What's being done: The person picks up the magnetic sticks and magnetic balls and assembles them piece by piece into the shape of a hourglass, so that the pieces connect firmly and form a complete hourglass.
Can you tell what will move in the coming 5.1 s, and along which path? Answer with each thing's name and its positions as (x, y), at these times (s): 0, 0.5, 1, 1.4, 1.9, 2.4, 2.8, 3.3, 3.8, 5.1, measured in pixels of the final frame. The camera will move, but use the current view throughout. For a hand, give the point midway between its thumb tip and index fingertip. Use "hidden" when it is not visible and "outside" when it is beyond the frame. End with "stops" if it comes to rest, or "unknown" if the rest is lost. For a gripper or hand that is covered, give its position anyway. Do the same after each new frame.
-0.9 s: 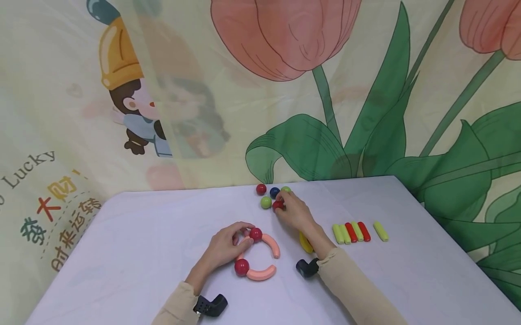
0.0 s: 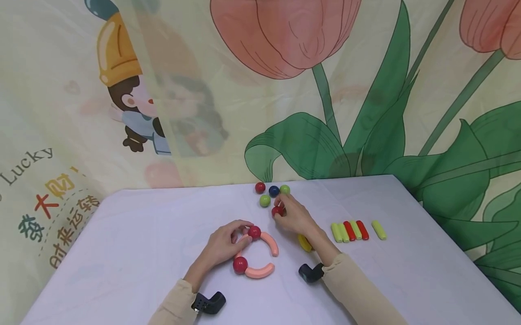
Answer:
red magnetic ball: (278, 212) (279, 216) (280, 221) (283, 225) (281, 236) (277, 252) (277, 257) (277, 257) (277, 258) (279, 247)
right hand: (274, 211) (276, 216) (276, 222) (280, 228) (277, 238) (273, 254) (274, 261) (273, 261) (271, 265) (296, 229)

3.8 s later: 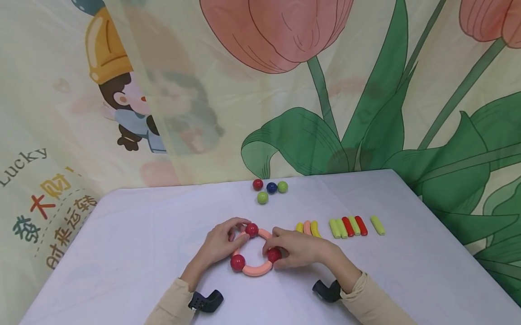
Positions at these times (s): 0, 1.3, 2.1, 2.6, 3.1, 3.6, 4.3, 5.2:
red magnetic ball: (274, 255) (276, 245) (277, 250) stops
light green magnetic stick: (378, 225) (378, 225) (378, 225) (378, 225) (378, 225) (376, 223) (354, 213) (327, 216)
right hand: (268, 262) (294, 226) (360, 210) (372, 216) (373, 221) (370, 220) (352, 209) (328, 214)

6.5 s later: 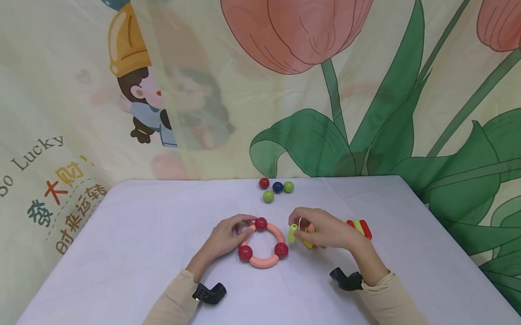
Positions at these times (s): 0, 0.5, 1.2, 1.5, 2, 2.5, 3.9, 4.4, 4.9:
red magnetic ball: (281, 250) (281, 250) (281, 250) (281, 250) (281, 251) (280, 252) (262, 227) stops
light green magnetic stick: (292, 233) (285, 240) (284, 240) (284, 240) (284, 240) (283, 240) (261, 215) stops
left hand: (253, 226) (254, 226) (254, 226) (253, 226) (260, 231) (271, 236) (255, 227) (256, 227) (257, 223)
right hand: (291, 233) (284, 238) (283, 239) (291, 235) (318, 218) (327, 217) (359, 220) stops

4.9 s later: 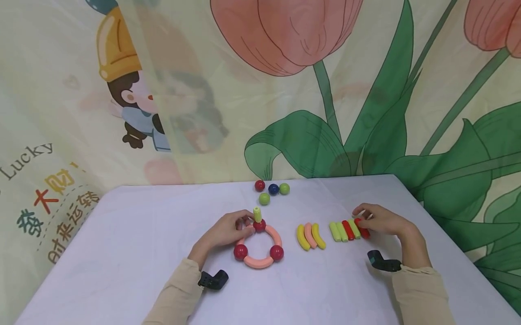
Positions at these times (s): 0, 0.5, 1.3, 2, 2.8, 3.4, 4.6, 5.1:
light green magnetic stick: (257, 215) (258, 213) (258, 213) (258, 213) (258, 213) (258, 213) (255, 214) (247, 218)
red magnetic stick: (361, 227) (357, 220) (333, 214) (305, 219) (287, 229) (279, 238) stops
left hand: (253, 226) (253, 225) (253, 225) (253, 226) (253, 226) (253, 226) (252, 224) (244, 231)
right hand: (355, 222) (352, 216) (333, 212) (307, 216) (288, 228) (279, 236) (286, 232) (321, 214)

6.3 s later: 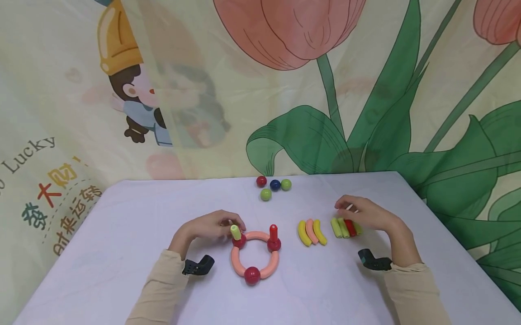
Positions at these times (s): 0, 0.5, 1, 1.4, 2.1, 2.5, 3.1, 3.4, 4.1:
pink magnetic ring with red balls: (255, 255) (255, 255) (255, 257) (257, 254) (259, 250) (260, 248) (262, 243) (262, 241) (263, 238)
red magnetic stick: (274, 233) (274, 232) (273, 233) (272, 228) (270, 220) (269, 218) (267, 213) (265, 210) (263, 208)
light green magnetic stick: (357, 228) (357, 228) (356, 226) (356, 221) (345, 213) (338, 210) (328, 211) (322, 212) (307, 215)
left hand: (238, 233) (258, 227) (259, 234) (260, 231) (258, 229) (256, 228) (254, 225) stops
right hand: (336, 213) (344, 217) (349, 221) (349, 218) (341, 208) (335, 205) (325, 206) (319, 207) (306, 211)

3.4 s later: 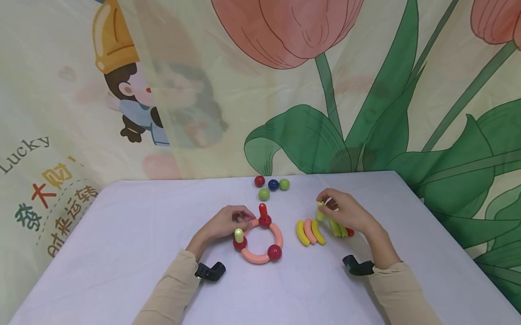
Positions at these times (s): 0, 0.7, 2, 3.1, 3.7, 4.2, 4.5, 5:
light green magnetic stick: (320, 211) (305, 215) (289, 227) (280, 234) stops
right hand: (318, 206) (304, 211) (286, 224) (277, 232) (276, 232) (283, 221) (285, 213) (279, 208)

